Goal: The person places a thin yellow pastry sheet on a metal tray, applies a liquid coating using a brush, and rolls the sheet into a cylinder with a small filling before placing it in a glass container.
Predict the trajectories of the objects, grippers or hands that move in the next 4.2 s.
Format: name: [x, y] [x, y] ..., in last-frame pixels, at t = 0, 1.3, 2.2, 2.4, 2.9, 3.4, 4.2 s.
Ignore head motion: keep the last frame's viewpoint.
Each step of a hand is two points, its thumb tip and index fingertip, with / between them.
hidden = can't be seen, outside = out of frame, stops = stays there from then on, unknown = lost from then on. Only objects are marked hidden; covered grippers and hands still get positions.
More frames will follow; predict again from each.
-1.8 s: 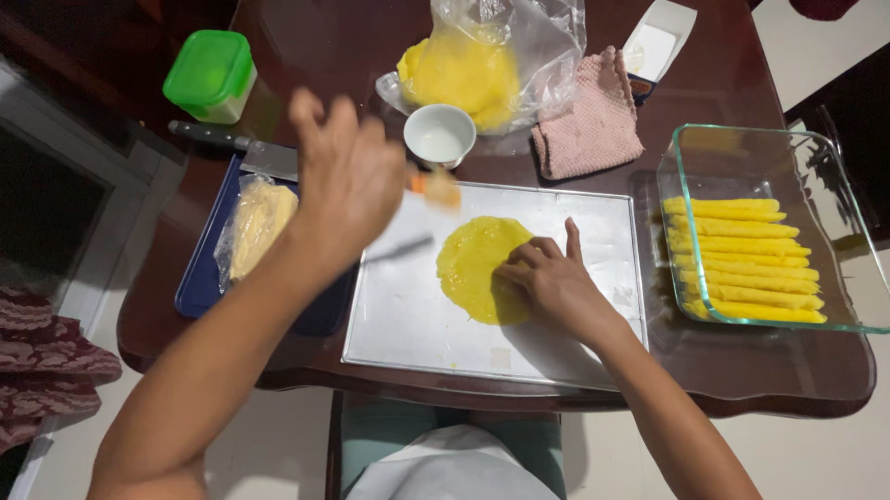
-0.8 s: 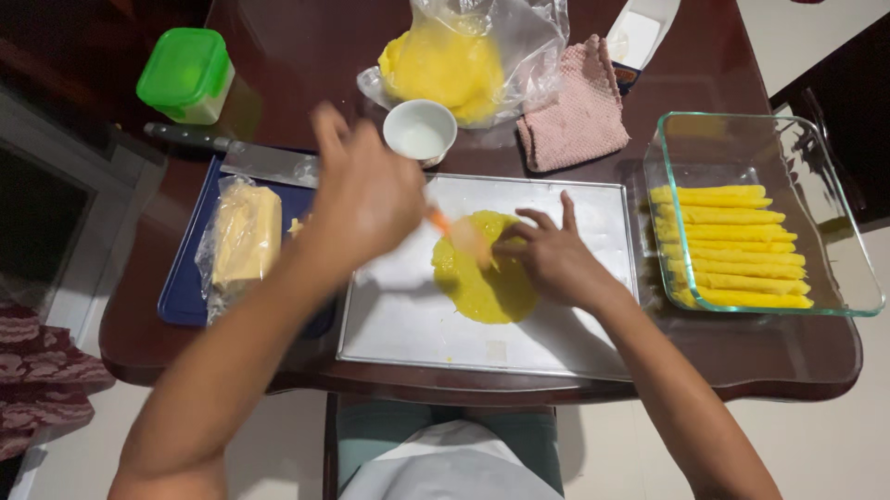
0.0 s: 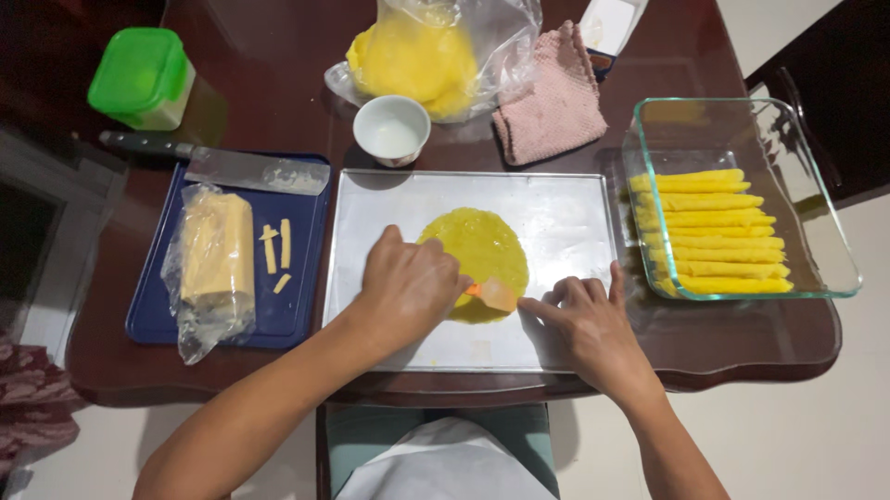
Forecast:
orange pastry brush: [470, 289] [352, 119] [403, 192] [422, 276] [373, 233] [374, 129] [362, 130]
thin cheese strip: [285, 243] [285, 243] [285, 243] [285, 243] hidden hidden [282, 222]
left hand: [463, 285]/[437, 289] [327, 89]/[326, 86] [389, 171]/[363, 166] [420, 271]/[390, 261] [375, 216]/[351, 216] [375, 139]/[362, 127] [290, 226]/[285, 227]
right hand: [562, 325]/[520, 300] [553, 339]/[525, 301] [543, 330]/[519, 295] [543, 334]/[515, 299] [548, 337]/[517, 303] [545, 334]/[517, 303] [553, 333]/[538, 300]

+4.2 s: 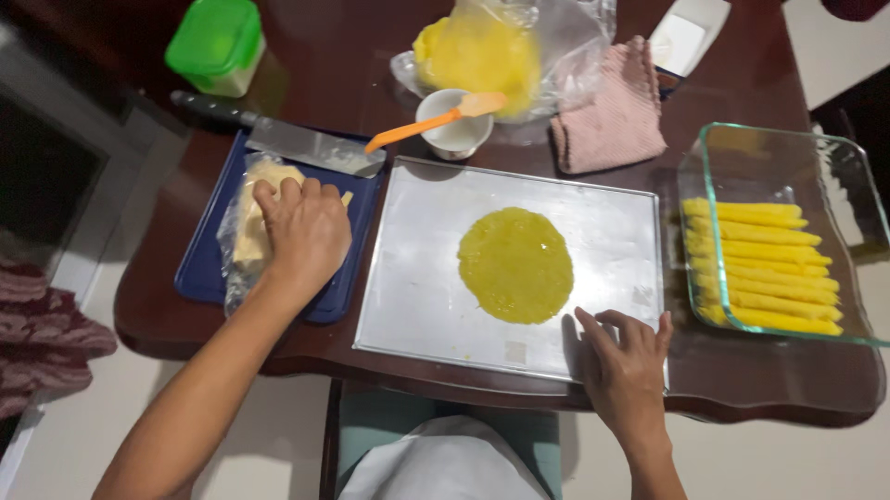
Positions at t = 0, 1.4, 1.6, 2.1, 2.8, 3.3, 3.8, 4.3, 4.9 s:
thin yellow pastry sheet: [515, 265] [515, 265] [515, 265] [515, 265] [498, 268] [499, 264] [501, 275] stops
thin cheese strip: [345, 201] [506, 311] [504, 314] [505, 317] hidden hidden hidden hidden hidden
left hand: [345, 207]/[339, 207] [477, 324]/[479, 319] [477, 312]/[481, 304] [480, 319]/[476, 322] [500, 348]/[508, 314] [497, 336]/[503, 299] [504, 356]/[502, 317] [493, 332]/[485, 321] [491, 315]/[474, 313]
right hand: [588, 348]/[578, 313] [529, 341]/[526, 318] [528, 344]/[520, 326] [527, 343]/[519, 324] [521, 303]/[516, 284] [532, 331]/[518, 301] [526, 342]/[517, 320] [517, 331]/[529, 321] [519, 316]/[538, 313]

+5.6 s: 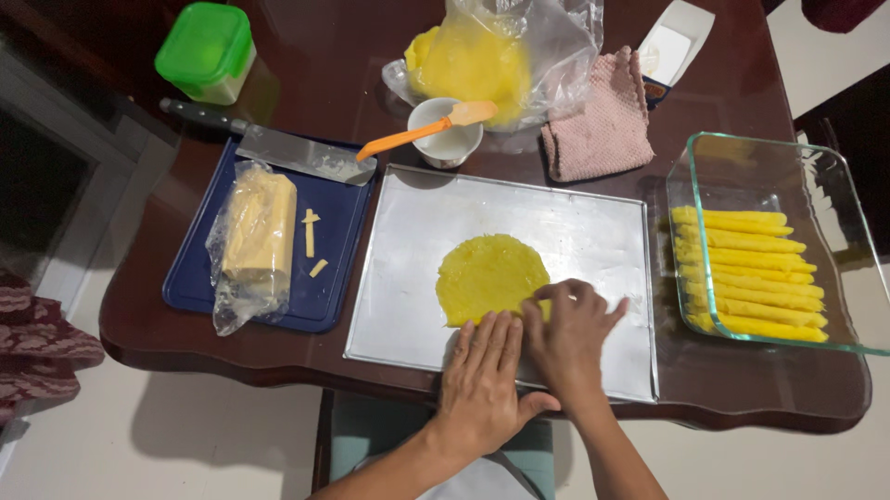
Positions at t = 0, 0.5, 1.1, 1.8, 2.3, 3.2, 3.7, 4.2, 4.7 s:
orange pastry brush: [424, 131] [424, 131] [424, 131] [424, 131] [424, 131] [424, 131] [434, 132] [404, 96] [434, 119]
thin yellow pastry sheet: [492, 282] [493, 274] [491, 270] [483, 265] [489, 250] [500, 249] [494, 251] stops
left hand: [556, 405]/[511, 322] [561, 367]/[511, 287] [556, 349]/[515, 274] [553, 290]/[518, 232] [552, 255]/[526, 199] [489, 292]/[492, 236] [421, 149]/[407, 115] [378, 94]/[388, 92] [426, 86]/[415, 96]
right hand: [526, 307]/[545, 293] [563, 313]/[556, 289] [523, 339]/[525, 285] [519, 298]/[527, 246] [518, 266]/[530, 213] [498, 312]/[499, 258] [454, 314]/[489, 259] [455, 319]/[485, 263] [451, 323]/[484, 263]

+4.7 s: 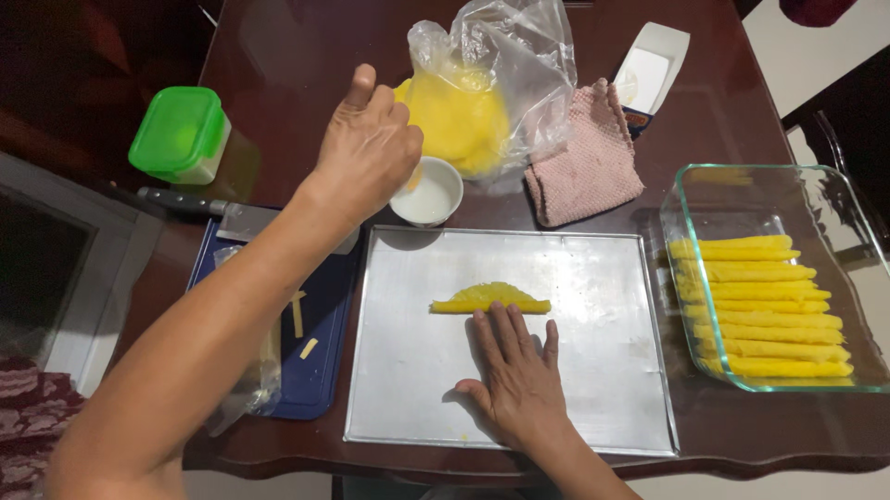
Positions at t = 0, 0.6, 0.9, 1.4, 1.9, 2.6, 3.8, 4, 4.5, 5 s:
orange pastry brush: [412, 178] [484, 241] [490, 240] [463, 237] [413, 245] [373, 188] [371, 196] stops
thin yellow pastry sheet: [491, 301] [490, 301] [489, 302] [490, 301] [489, 299] [488, 279] [497, 272] [494, 277] [492, 279] [504, 260]
left hand: [401, 142]/[391, 152] [476, 225]/[467, 226] [482, 225]/[473, 232] [455, 223]/[447, 231] [406, 227]/[395, 232] [365, 167]/[356, 172] [474, 269]/[479, 271] [476, 278]/[474, 278] [471, 280]/[480, 277] [510, 284]/[494, 253]
right hand: [455, 383]/[482, 313] [451, 381]/[484, 312] [451, 382]/[483, 314] [452, 381]/[485, 314] [452, 376]/[484, 310] [469, 313]/[487, 261] [547, 254]/[529, 219] [596, 275]/[571, 231] [635, 405]/[625, 324] [632, 430]/[647, 364]

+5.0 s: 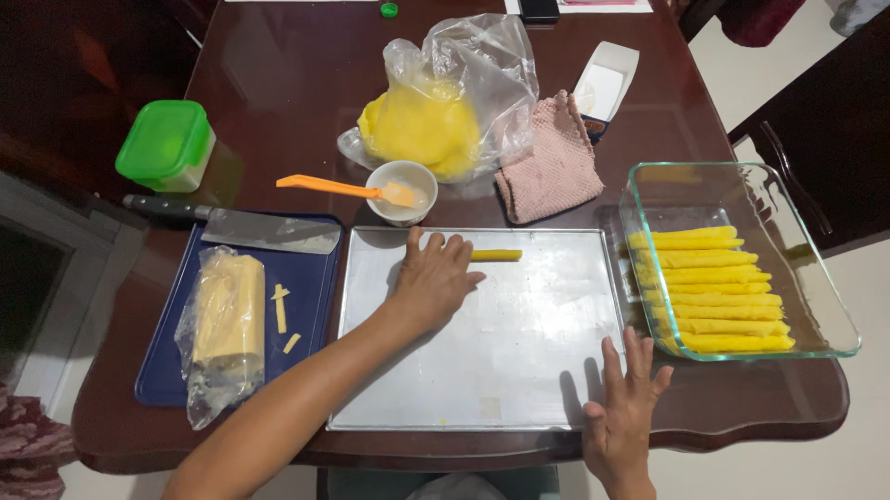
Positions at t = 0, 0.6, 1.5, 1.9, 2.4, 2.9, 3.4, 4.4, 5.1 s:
thin yellow pastry sheet: [474, 256] [477, 246] [692, 206] [674, 223] [685, 228] stops
left hand: [480, 277]/[464, 249] [457, 244]/[464, 247] [675, 199]/[676, 200] [660, 211]/[663, 216] [684, 180]/[691, 167] [361, 237]/[359, 196] [267, 194]/[268, 195] [402, 145]/[395, 123] [400, 119]/[397, 109]
right hand: [595, 400]/[607, 341] [599, 405]/[616, 359] [771, 388]/[794, 363] [775, 386]/[788, 356] [777, 390]/[798, 364] [585, 425]/[589, 398] [374, 400]/[360, 374] [458, 382]/[460, 359] [472, 377]/[468, 353]

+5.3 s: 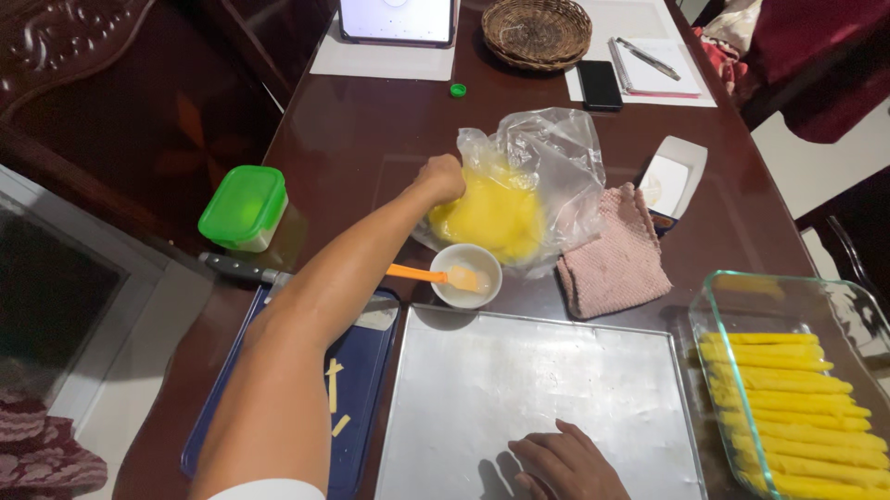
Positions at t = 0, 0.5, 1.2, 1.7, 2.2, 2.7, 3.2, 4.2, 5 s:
thin cheese strip: [332, 386] [332, 386] [332, 386] [332, 386] [332, 386] [332, 386] [323, 384] [513, 462] [407, 410]
thin yellow pastry sheet: [487, 212] [481, 217] [482, 386] [518, 430] [513, 439] [504, 435] stops
left hand: [453, 180]/[451, 175] [446, 172]/[434, 154] [468, 346]/[537, 334] [545, 455]/[579, 421] [437, 490]/[459, 448] [324, 403]/[302, 403] [305, 399]/[300, 399] [503, 464]/[486, 464] [397, 294]/[386, 262]
right hand: [521, 477]/[517, 444] [534, 478]/[530, 446] [623, 412]/[611, 314] [590, 454]/[571, 414] outside outside/[500, 499] outside/[513, 483] outside/[569, 495] [596, 489]/[596, 465]

